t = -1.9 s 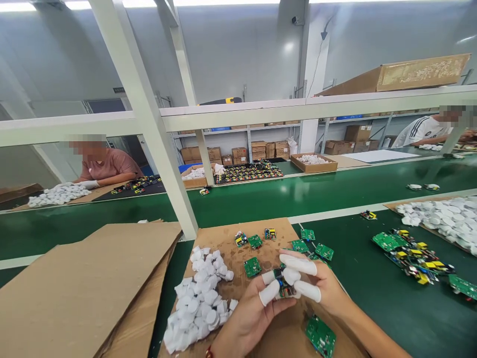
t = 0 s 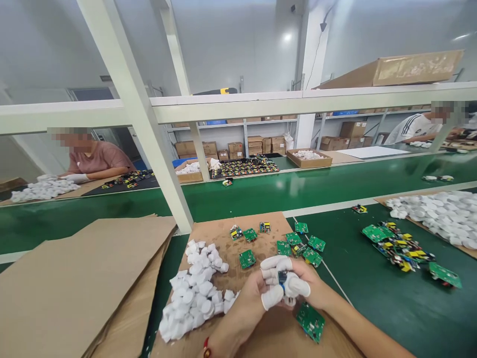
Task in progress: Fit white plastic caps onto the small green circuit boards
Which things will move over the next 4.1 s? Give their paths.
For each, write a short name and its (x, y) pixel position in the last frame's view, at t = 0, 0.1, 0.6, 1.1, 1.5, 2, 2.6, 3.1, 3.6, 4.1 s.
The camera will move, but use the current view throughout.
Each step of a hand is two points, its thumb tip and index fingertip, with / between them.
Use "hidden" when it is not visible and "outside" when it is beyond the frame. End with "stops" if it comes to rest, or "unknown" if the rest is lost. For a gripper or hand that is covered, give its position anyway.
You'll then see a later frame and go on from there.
small green circuit board: (284, 283) (283, 283) (285, 282) (283, 281) (289, 292) (289, 289) (291, 292) (291, 297) (284, 286) (293, 295)
white plastic cap: (292, 285) (291, 282) (292, 284) (292, 285) (295, 299) (297, 295) (297, 293) (300, 304) (291, 293) (300, 302)
left hand: (288, 291)/(292, 275) (286, 285)/(294, 277) (290, 287)/(296, 279) (289, 288)/(295, 279) (292, 305)/(295, 298) (291, 297)/(298, 281) (299, 311)/(296, 280) (296, 322)/(301, 293) (288, 300)/(300, 286) (297, 309)/(292, 288)
right hand: (292, 282)/(272, 281) (292, 276)/(270, 279) (291, 288)/(268, 281) (287, 302)/(265, 277) (305, 291)/(280, 299) (302, 292)/(280, 299) (296, 306)/(284, 302) (302, 285)/(282, 297) (298, 283)/(271, 286) (296, 296)/(291, 302)

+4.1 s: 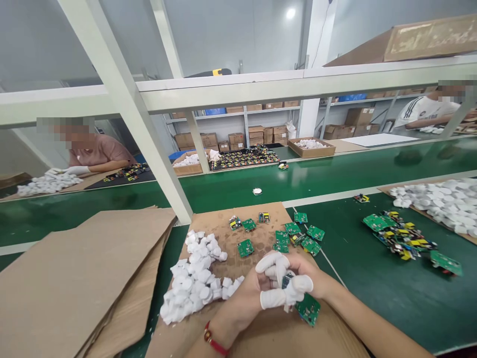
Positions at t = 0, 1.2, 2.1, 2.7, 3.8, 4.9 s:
small green circuit board: (288, 284) (282, 281) (263, 273) (265, 277) (258, 274) (262, 203)
white plastic cap: (294, 291) (285, 271) (272, 272) (271, 273) (267, 278) (265, 203)
left hand: (290, 299)/(287, 278) (276, 270)/(289, 269) (291, 275)/(282, 285) (275, 264)/(283, 289) (284, 273)/(275, 292) (261, 272)/(261, 258)
right hand: (290, 286)/(286, 290) (289, 281)/(261, 265) (275, 284)/(264, 260) (279, 285)/(265, 256) (277, 292)/(259, 253) (273, 197)/(278, 197)

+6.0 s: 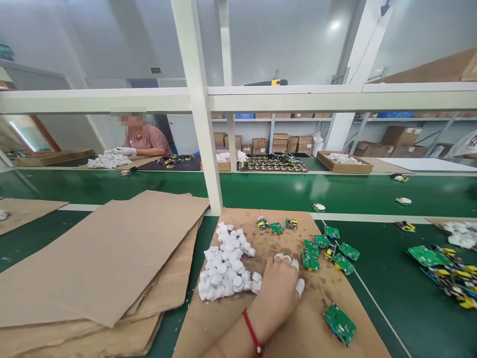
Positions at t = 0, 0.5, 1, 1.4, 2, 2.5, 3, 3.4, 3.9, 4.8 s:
small green circuit board: hidden hidden hidden hidden hidden hidden hidden hidden (304, 254) (296, 249)
white plastic cap: hidden hidden hidden hidden hidden hidden (292, 235) (321, 244) (326, 240) (310, 256)

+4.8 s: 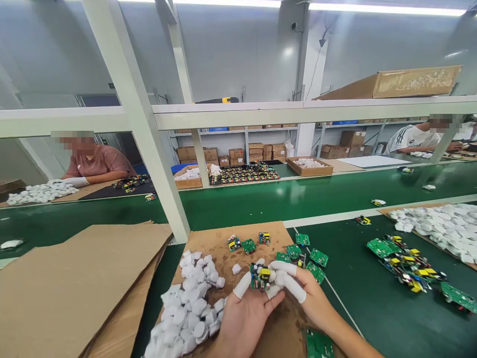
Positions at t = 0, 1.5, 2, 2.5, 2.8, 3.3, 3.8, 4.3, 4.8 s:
small green circuit board: (261, 276) (274, 287) (281, 298) (285, 310) (295, 336) (292, 327) (294, 320) (290, 313) (288, 316)
white plastic cap: (280, 277) (286, 267) (299, 293) (297, 314) (309, 348) (304, 336) (303, 326) (296, 314) (294, 314)
left hand: (253, 272)/(263, 265) (270, 287)/(275, 269) (278, 299)/(285, 285) (292, 328)/(291, 296) outside/(300, 341) (299, 355)/(301, 331) (308, 355)/(297, 304) (300, 322)/(304, 311) (292, 314)/(302, 319)
right hand: (279, 277)/(270, 267) (287, 263)/(281, 256) (299, 300)/(293, 288) (294, 321)/(273, 275) outside/(283, 338) (296, 350)/(285, 335) (298, 343)/(288, 336) (291, 325)/(272, 314) (302, 312)/(271, 307)

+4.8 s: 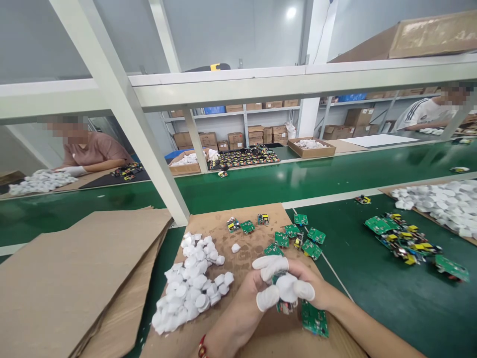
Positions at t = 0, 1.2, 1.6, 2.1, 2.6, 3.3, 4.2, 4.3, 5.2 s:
small green circuit board: (282, 290) (292, 299) (292, 301) (293, 309) (286, 295) (286, 293) (284, 293) (282, 293) (272, 282)
white plastic cap: (287, 288) (295, 311) (297, 308) (299, 322) (293, 307) (292, 292) (286, 281) (287, 282) (279, 275)
left hand: (284, 289)/(296, 292) (299, 326)/(283, 307) (300, 327)/(288, 301) (298, 343)/(287, 307) (292, 316)/(291, 286) (287, 290)/(293, 278) (279, 273)/(290, 275) (280, 275)/(290, 277) (258, 253)/(289, 285)
right hand: (295, 287)/(266, 282) (301, 323)/(284, 317) (290, 325)/(281, 326) (304, 318)/(283, 316) (305, 296)/(276, 298) (294, 279)/(269, 290) (288, 296)/(258, 273) (289, 308)/(259, 275) (282, 302)/(264, 263)

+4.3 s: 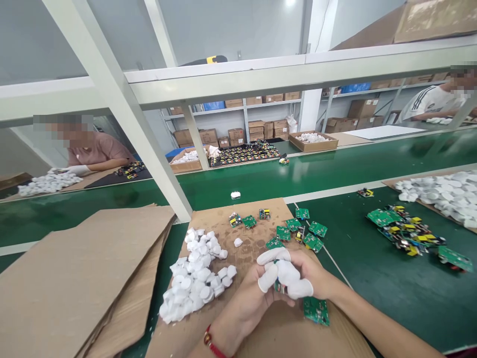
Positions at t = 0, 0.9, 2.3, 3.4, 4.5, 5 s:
small green circuit board: (283, 284) (273, 275) (272, 279) hidden (258, 274) (276, 183)
white plastic cap: (288, 273) (280, 268) (281, 280) (281, 278) (267, 272) (280, 186)
left hand: (281, 268)/(291, 269) (259, 247)/(290, 277) (286, 273)/(282, 290) (276, 266)/(280, 294) (290, 273)/(279, 283) unknown
right hand: (290, 298)/(260, 267) (284, 293)/(266, 256) (277, 300)/(255, 269) (279, 298)/(256, 273) (284, 292)/(265, 253) (278, 183)/(283, 182)

